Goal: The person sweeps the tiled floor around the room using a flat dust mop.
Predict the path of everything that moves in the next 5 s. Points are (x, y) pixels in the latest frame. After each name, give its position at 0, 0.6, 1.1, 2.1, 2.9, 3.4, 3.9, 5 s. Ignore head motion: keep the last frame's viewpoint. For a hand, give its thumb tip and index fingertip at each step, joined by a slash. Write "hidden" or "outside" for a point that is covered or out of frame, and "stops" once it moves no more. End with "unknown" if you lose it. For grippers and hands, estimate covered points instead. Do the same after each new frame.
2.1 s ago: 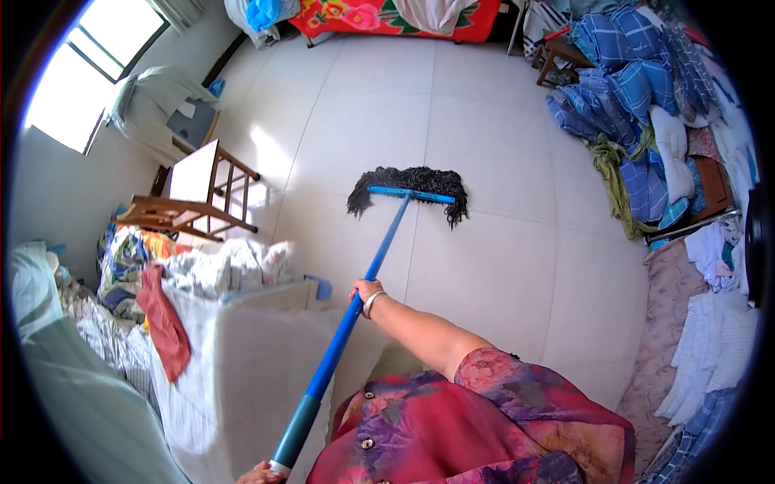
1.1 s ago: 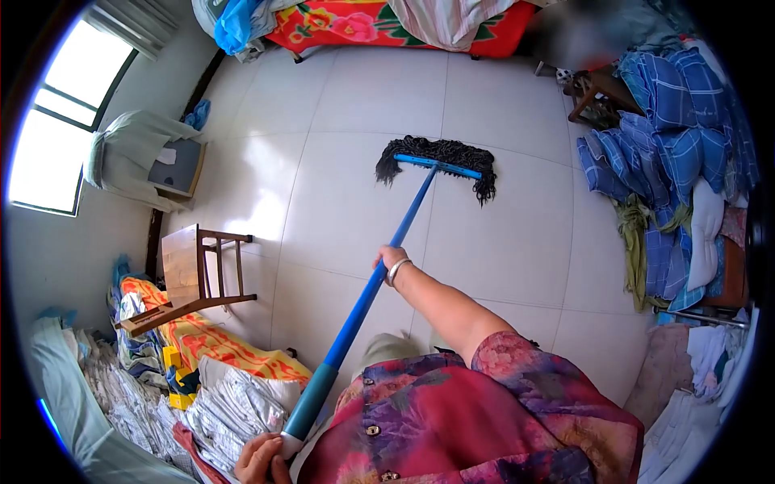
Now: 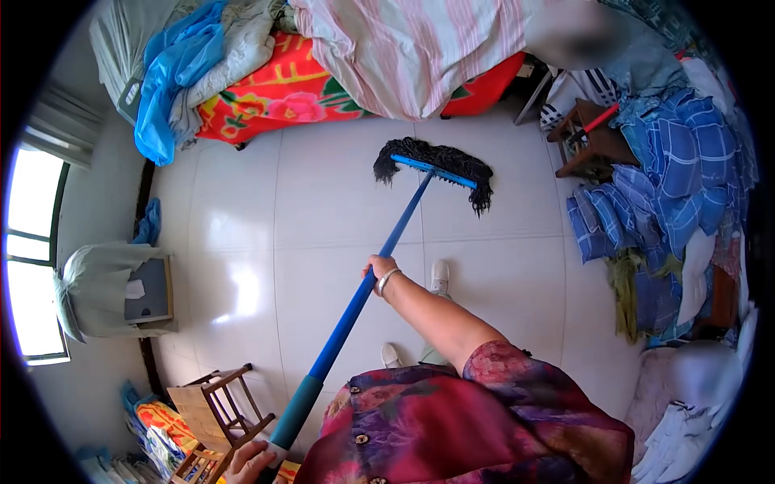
blue-handled flat dust mop: (394, 237) (439, 90) (416, 77) (531, 93) (585, 109) (529, 74) hidden (629, 173)
left hand: (273, 467)/(269, 455) (211, 94)/(220, 108) (190, 37)/(193, 46) outside outside outside unknown
right hand: (369, 259)/(371, 259) (397, 126)/(398, 129) (387, 113)/(389, 116) (481, 98)/(480, 101) (543, 121)/(542, 125) (484, 89)/(483, 88) unknown

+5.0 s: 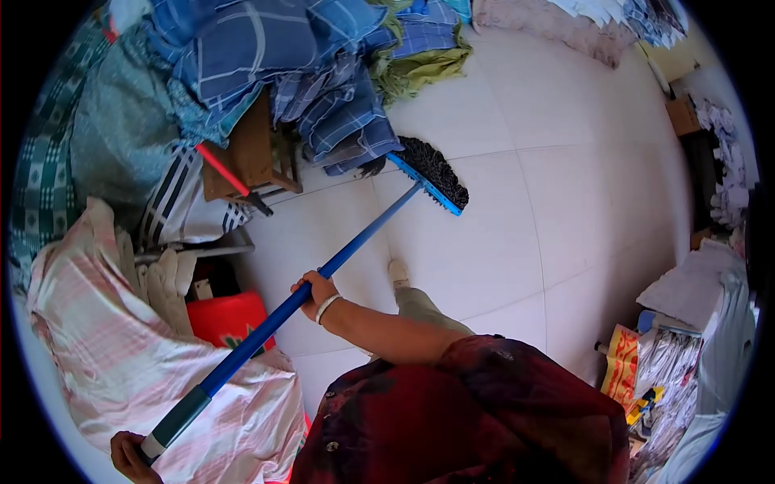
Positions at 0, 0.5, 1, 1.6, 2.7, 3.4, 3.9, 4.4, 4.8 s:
blue-handled flat dust mop: (345, 253) (459, 178) (476, 237) (378, 364) (582, 248) (632, 151) (651, 140) (666, 142) (664, 150)
left hand: (123, 438)/(135, 443) (274, 187)/(278, 187) (355, 329)/(352, 303) (141, 461)/(140, 449) (509, 413)/(492, 382) (658, 116)/(638, 112) (673, 109)/(662, 107) (678, 129)/(676, 127) (676, 156)/(674, 149)
right hand: (306, 275)/(312, 274) (460, 177)/(459, 180) (480, 222)/(481, 227) (326, 346)/(324, 349) (530, 240)/(525, 243) (587, 147)/(585, 152) (615, 136)/(613, 137) (640, 139)/(637, 141) (638, 155)/(637, 156)

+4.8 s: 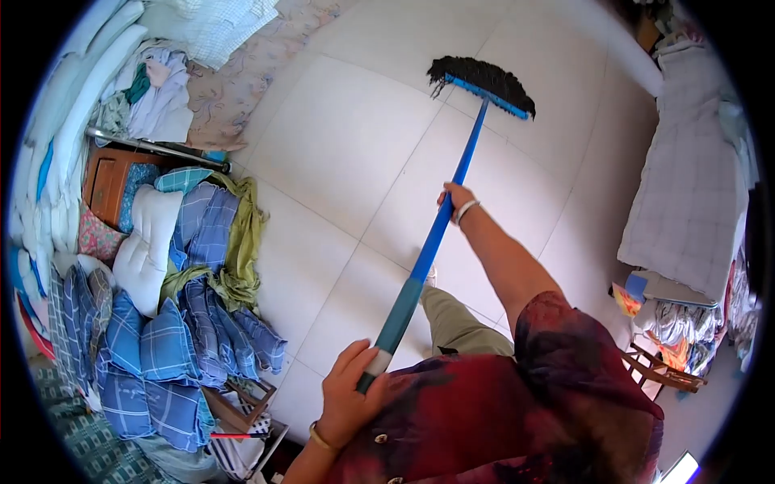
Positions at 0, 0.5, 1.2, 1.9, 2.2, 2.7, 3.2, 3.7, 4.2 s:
blue-handled flat dust mop: (461, 173) (455, 366) (482, 402) (556, 209) (528, 274) (437, 251) (325, 223) (233, 200) (260, 79)
left hand: (382, 376)/(374, 353) outside outside (530, 418)/(523, 402) outside unknown
right hand: (445, 183)/(443, 190) (423, 365)/(425, 365) (438, 426)/(435, 427) (513, 216)/(513, 221) (488, 289)/(489, 296) unknown

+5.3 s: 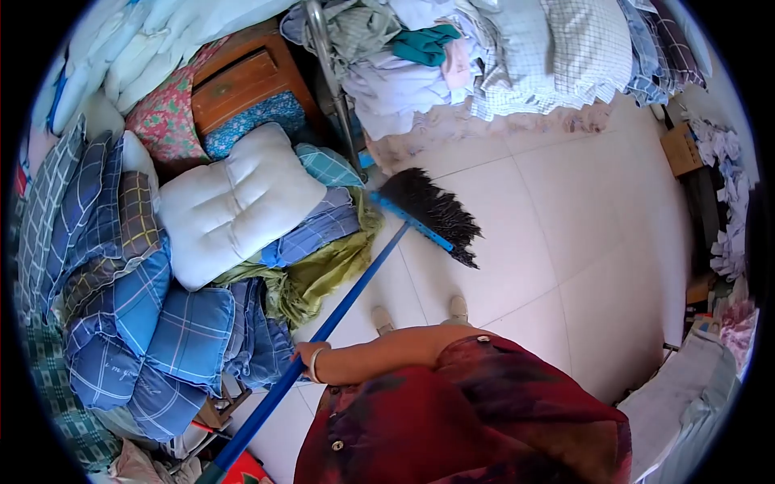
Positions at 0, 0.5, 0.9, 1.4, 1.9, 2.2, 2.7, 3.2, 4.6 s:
blue-handled flat dust mop: hidden hidden hidden (504, 135) (572, 158) (584, 141) (614, 130) (651, 170) hidden

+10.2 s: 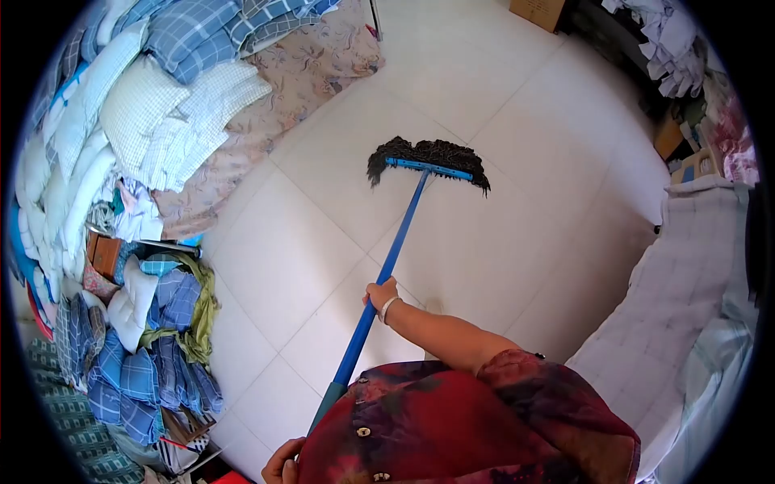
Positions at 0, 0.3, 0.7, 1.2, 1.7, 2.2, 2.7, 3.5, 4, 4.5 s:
blue-handled flat dust mop: (391, 260) (410, 178) (410, 75) (431, 18) outside outside outside outside outside outside
left hand: (291, 460)/(302, 444) (295, 351)/(309, 345) (324, 89)/(340, 102) outside/(418, 1) outside outside outside outside outside outside
right hand: (370, 287)/(380, 281) (387, 216)/(395, 214) (389, 123)/(396, 127) (412, 57)/(417, 62) (419, 16)/(423, 22) outside outside outside outside outside

